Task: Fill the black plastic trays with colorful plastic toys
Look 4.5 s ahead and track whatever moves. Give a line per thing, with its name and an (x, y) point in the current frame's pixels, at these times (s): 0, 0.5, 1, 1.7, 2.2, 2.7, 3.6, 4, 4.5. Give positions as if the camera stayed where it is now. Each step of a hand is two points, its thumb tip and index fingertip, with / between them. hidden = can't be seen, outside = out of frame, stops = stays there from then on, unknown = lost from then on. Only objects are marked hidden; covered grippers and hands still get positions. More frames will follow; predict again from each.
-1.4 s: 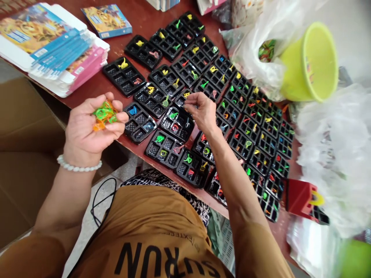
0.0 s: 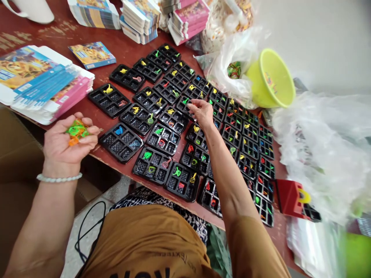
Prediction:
bunch of green and orange toy rings: (77, 131) (74, 129) (74, 125) (81, 119) (70, 117) (85, 98) (76, 137) (82, 146) (78, 141)
green toy ring: hidden hidden hidden hidden hidden hidden (141, 123) (118, 145) (118, 144)
left hand: (79, 116)/(76, 115) (70, 113)/(74, 113) (68, 112)/(70, 110) (79, 106)/(78, 109) (57, 90)/(69, 99) (84, 76)/(87, 76) (81, 120)/(82, 124) (101, 135)/(100, 133) (97, 131)/(97, 130)
right hand: (187, 104)/(190, 102) (201, 98)/(205, 95) (197, 94)/(197, 93) (208, 84)/(206, 83) (116, 64)/(120, 64) (96, 79)/(92, 93) (128, 115)/(131, 112) (106, 139)/(102, 136) (135, 102)/(136, 106)

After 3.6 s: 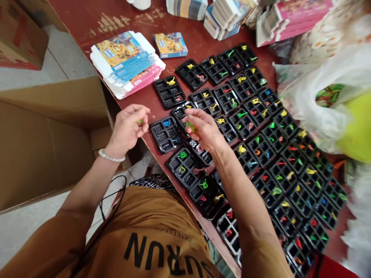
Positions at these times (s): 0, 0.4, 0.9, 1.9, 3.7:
bunch of green and orange toy rings: (140, 122) (140, 130) (138, 124) (141, 113) (142, 105)
green toy ring: (190, 125) (163, 138) stops
orange toy ring: hidden hidden (198, 109) (187, 122) (187, 122)
green toy ring: hidden hidden hidden (213, 110) (203, 108)
left hand: (149, 109)/(147, 112) (156, 126)/(155, 123) (155, 121)/(154, 120) (148, 106)/(146, 101) (151, 100)/(150, 97)
right hand: (185, 116)/(187, 113) (158, 131)/(156, 127) (195, 105)/(192, 108) (206, 98)/(209, 99) unknown

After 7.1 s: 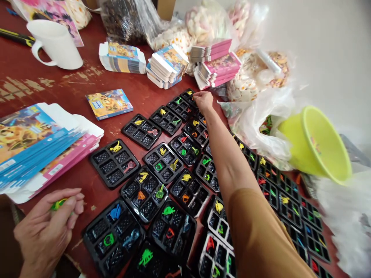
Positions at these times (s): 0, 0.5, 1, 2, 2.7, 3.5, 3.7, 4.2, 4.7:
bunch of green and orange toy rings: (59, 205) (58, 205) (60, 204) (60, 201) stops
green toy ring: hidden (192, 97) (181, 107) (168, 114) (144, 126) stops
left hand: (85, 200)/(78, 191) (86, 200)/(79, 190) (85, 196)/(79, 190) (80, 192)/(81, 186) (73, 189)/(77, 183) (73, 189)/(80, 182) stops
right hand: (195, 98)/(192, 96) (188, 84)/(187, 85) (177, 99)/(176, 94) (165, 120)/(159, 111) (139, 132)/(136, 126) (135, 134)/(141, 128) stops

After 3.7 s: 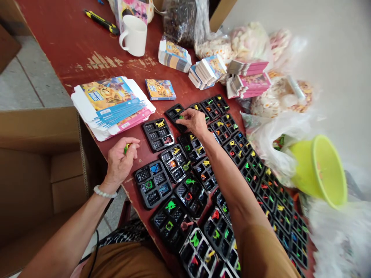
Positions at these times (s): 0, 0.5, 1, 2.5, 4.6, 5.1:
green toy ring: (181, 117) (180, 119) (180, 118) (175, 121) (188, 137) (188, 137)
right hand: (176, 121)/(180, 117) (175, 121)/(181, 118) (174, 120)/(181, 117) (181, 121)/(179, 123) outside outside

